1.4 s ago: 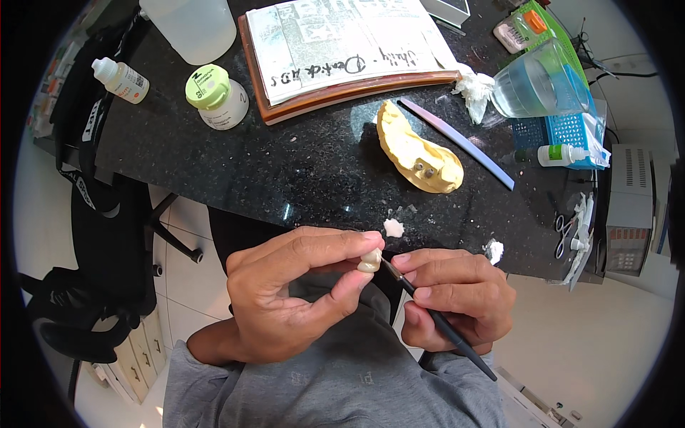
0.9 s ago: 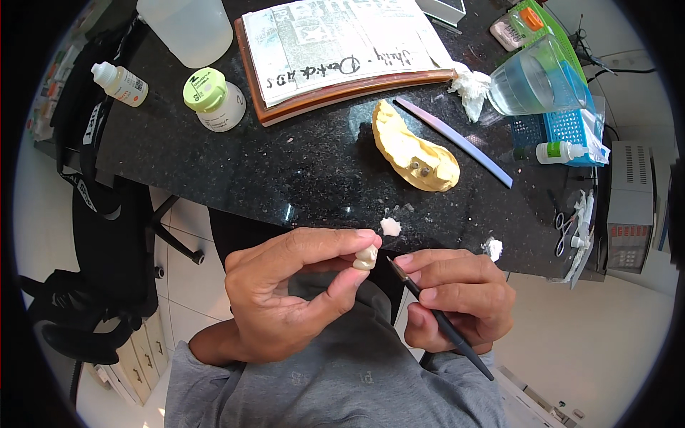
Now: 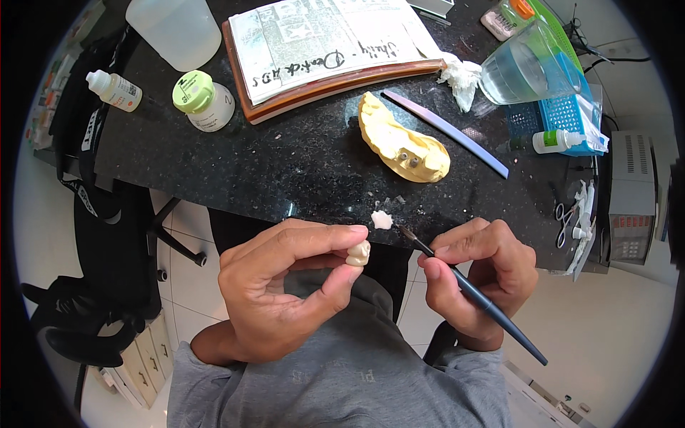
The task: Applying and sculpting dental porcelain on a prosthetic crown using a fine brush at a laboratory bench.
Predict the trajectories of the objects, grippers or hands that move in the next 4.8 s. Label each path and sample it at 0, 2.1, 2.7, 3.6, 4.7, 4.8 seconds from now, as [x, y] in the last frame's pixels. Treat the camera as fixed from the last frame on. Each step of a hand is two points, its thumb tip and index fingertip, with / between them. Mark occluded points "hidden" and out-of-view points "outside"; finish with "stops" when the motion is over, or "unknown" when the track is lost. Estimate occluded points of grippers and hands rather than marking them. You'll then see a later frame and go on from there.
fine brush with black handle: [471, 292] [429, 312] stops
right hand: [421, 264]/[443, 253] [388, 303]/[398, 285] stops

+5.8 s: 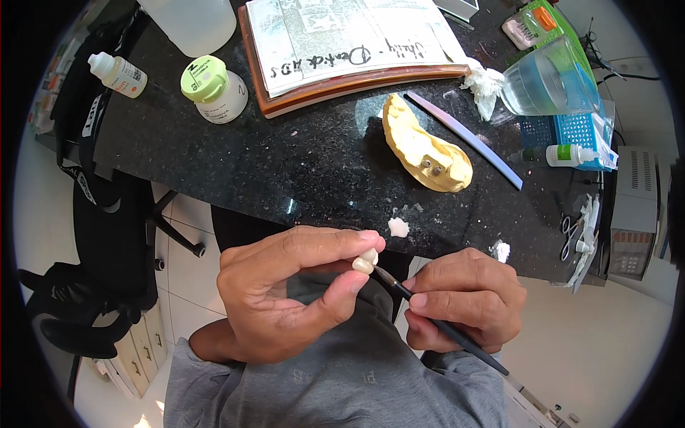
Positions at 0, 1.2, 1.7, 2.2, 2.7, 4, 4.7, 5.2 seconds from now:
ivory porcelain dental crown: [366, 261] [364, 261] [365, 262] [365, 263] [364, 262] [364, 260] [308, 239] [310, 245]
fine brush with black handle: [440, 321] [441, 323] [440, 322] [440, 323] [440, 322] [504, 312] hidden [533, 209]
left hand: [361, 277]/[368, 231] [359, 275]/[370, 233] [359, 274]/[364, 237] [358, 275]/[364, 236] [357, 274]/[363, 237] [358, 274]/[364, 235] [308, 253]/[303, 219] [313, 257]/[307, 219]
right hand: [397, 312]/[409, 294] [396, 314]/[410, 295] [398, 314]/[409, 296] [397, 313]/[408, 298] [396, 313]/[410, 297] [471, 341]/[508, 297] [627, 105]/[626, 101] [514, 177]/[527, 167]

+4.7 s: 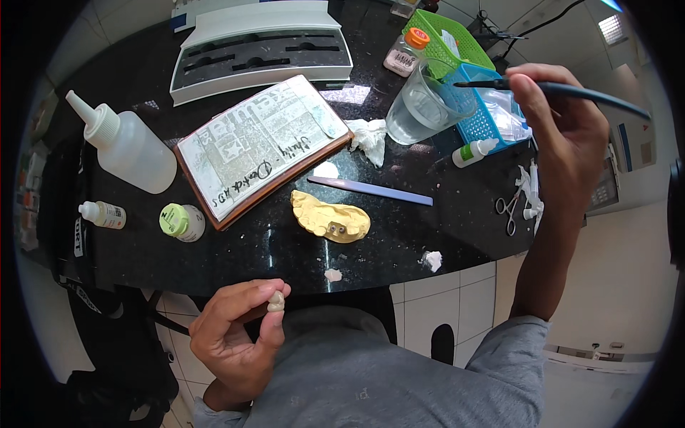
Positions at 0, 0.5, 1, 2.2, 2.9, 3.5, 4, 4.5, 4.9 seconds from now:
ivory porcelain dental crown: [276, 302] [279, 305] [290, 292] [298, 297] stops
fine brush with black handle: [554, 89] [447, 217] [480, 229] [367, 335] stops
left hand: [280, 311]/[268, 289] [284, 312]/[270, 288] [290, 300]/[281, 275] [297, 309]/[288, 282] stops
right hand: [501, 89]/[504, 83] [422, 198]/[429, 186] [456, 221]/[458, 200] [322, 324]/[341, 314] [331, 325]/[341, 314] [331, 326]/[340, 313] [322, 329]/[339, 316] [321, 329]/[338, 316] [333, 327]/[340, 314]

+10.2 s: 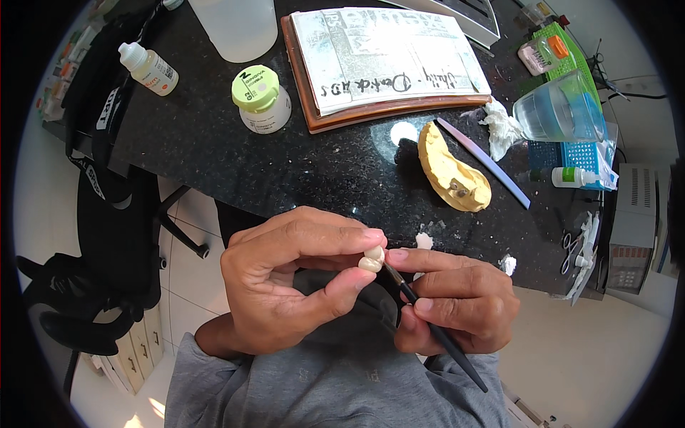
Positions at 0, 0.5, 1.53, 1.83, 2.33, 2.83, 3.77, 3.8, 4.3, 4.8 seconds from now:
ivory porcelain dental crown: [371, 259] [371, 259] [372, 260] [371, 259] [371, 257] [372, 256] [368, 256] [369, 257] [384, 251] [385, 254]
fine brush with black handle: [433, 325] [433, 325] [433, 325] [438, 327] [434, 326] [434, 326] [498, 310] [507, 308] [492, 306] [490, 306]
left hand: [366, 273]/[369, 235] [367, 272]/[366, 236] [367, 272]/[369, 237] [363, 267]/[373, 235] [361, 267]/[375, 230] [363, 269]/[378, 232] [362, 267]/[371, 230] [362, 267]/[371, 230] [375, 265]/[381, 225] [376, 266]/[379, 229]
right hand: [384, 313]/[416, 299] [383, 309]/[416, 299] [383, 311]/[415, 299] [387, 312]/[420, 300] [383, 312]/[414, 299] [382, 312]/[415, 298] [443, 314]/[477, 297] [449, 312]/[482, 292] [455, 282]/[473, 275] [450, 284]/[466, 276]

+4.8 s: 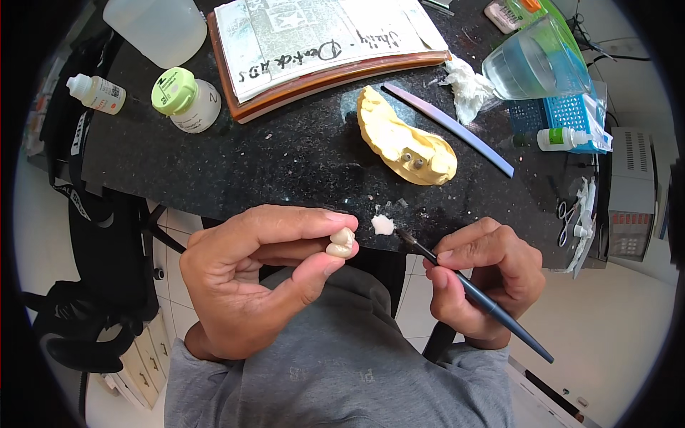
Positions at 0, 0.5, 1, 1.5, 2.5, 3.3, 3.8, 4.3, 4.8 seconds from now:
fine brush with black handle: [474, 292] [473, 295] [435, 313] [432, 313] [432, 313] [432, 314] [431, 313] [432, 313] [481, 293]
left hand: [335, 257]/[330, 216] [336, 257]/[338, 213] [335, 255]/[344, 222] [333, 258]/[346, 227] unknown
right hand: [426, 270]/[442, 259] [426, 282]/[445, 269] [387, 305]/[411, 286] [383, 301]/[406, 285] [384, 303]/[404, 285] [383, 304]/[403, 286] [382, 302]/[402, 284] [384, 302]/[403, 284] [433, 271]/[453, 257]

